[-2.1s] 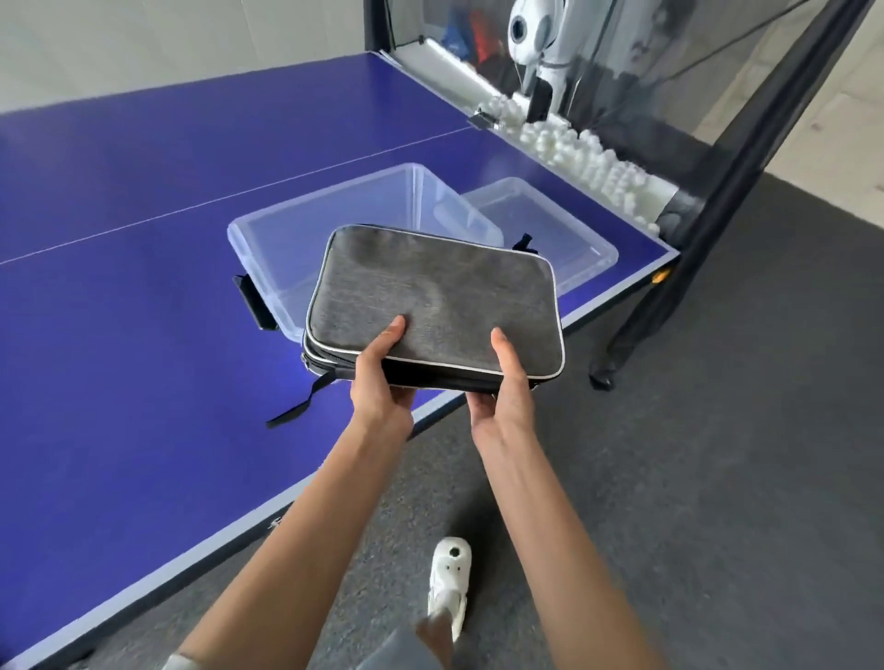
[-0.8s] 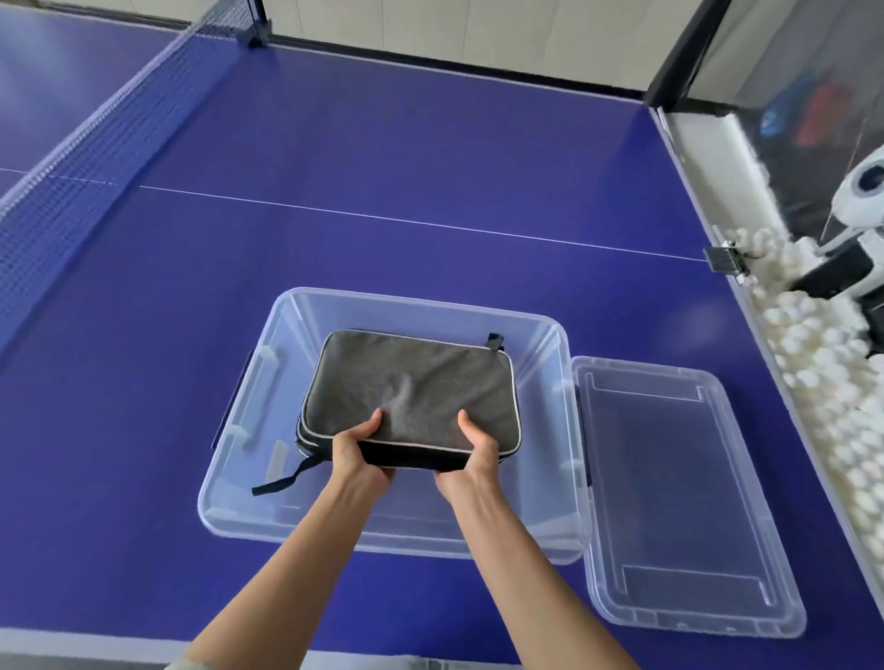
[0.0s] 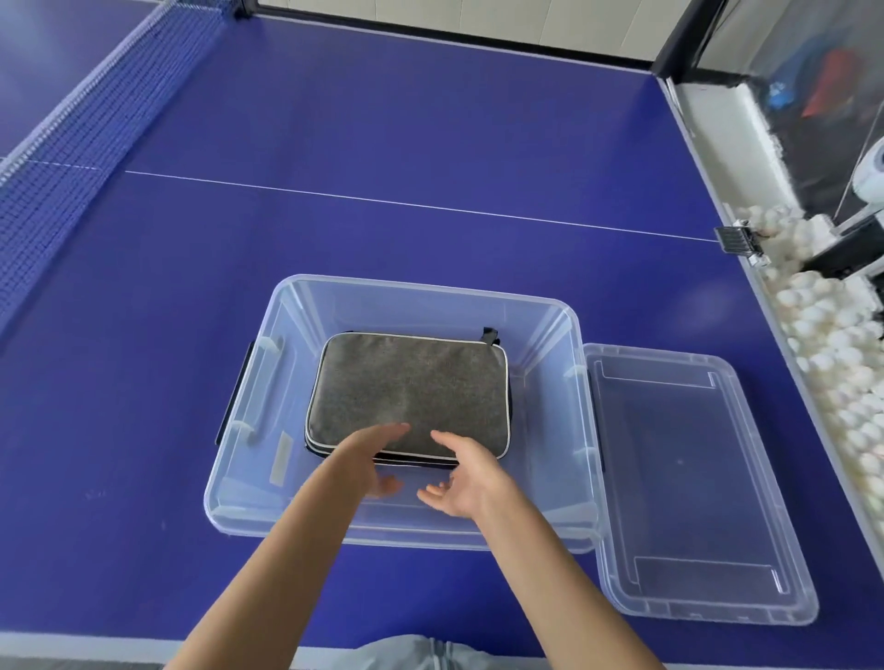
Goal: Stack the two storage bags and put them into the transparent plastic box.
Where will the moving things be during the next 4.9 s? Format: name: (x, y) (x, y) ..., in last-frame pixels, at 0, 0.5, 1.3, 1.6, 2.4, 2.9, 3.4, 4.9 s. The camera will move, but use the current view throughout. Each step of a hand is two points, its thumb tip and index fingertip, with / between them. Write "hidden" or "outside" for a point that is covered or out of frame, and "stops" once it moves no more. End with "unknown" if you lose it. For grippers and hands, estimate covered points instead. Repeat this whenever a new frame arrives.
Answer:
transparent plastic box lid: (691, 474) (691, 474) (691, 474) (691, 474) (691, 474) (680, 475) (693, 477) (442, 415)
left hand: (412, 424)/(400, 443) (388, 463)/(419, 376) (404, 406)/(404, 360) (482, 359)/(491, 337) (628, 473)/(635, 435) (627, 458)/(614, 428) (617, 452)/(597, 425) (387, 498)/(331, 518)
right hand: (424, 433)/(434, 452) (443, 473)/(431, 379) (438, 410)/(451, 365) (505, 373)/(515, 337) (740, 465)/(743, 429) (749, 465)/(740, 434) (774, 454)/(773, 436) (434, 273)/(410, 262)

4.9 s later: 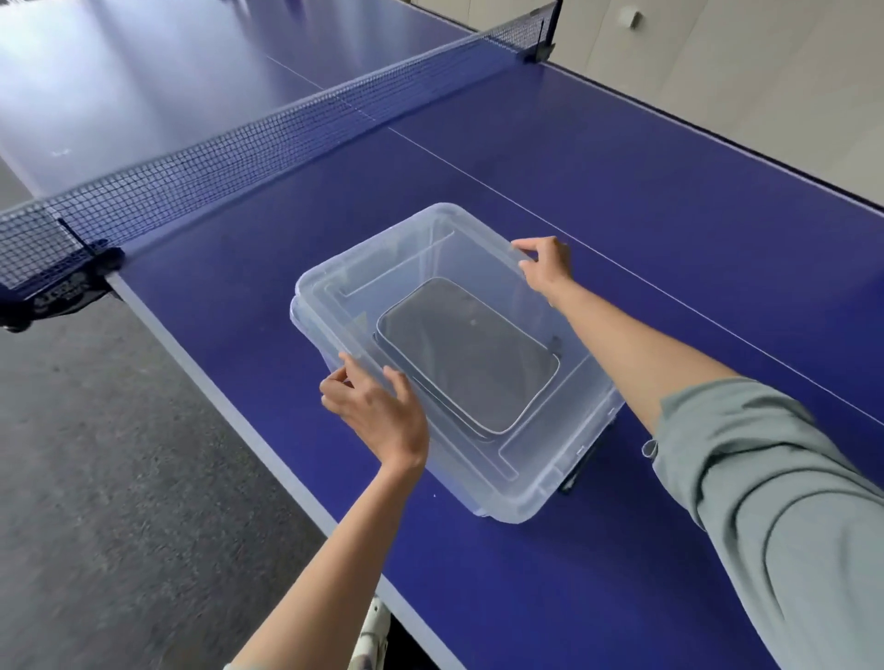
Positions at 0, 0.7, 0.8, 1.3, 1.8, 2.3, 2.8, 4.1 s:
transparent plastic box lid: (463, 356) (459, 358) (459, 359) (450, 332) stops
left hand: (383, 365)/(343, 353) (391, 365)/(377, 327) (394, 358)/(378, 326) (421, 288)/(434, 267) (395, 264)/(398, 224) (388, 253)/(353, 245) (381, 245)/(368, 252) (487, 319)/(504, 283)
right hand: (530, 261)/(517, 245) (515, 271)/(508, 242) (503, 273)/(511, 245) (450, 302)/(490, 285) (444, 300)/(487, 284) (446, 300)/(489, 284) (447, 300)/(489, 286) (582, 388)/(623, 422)

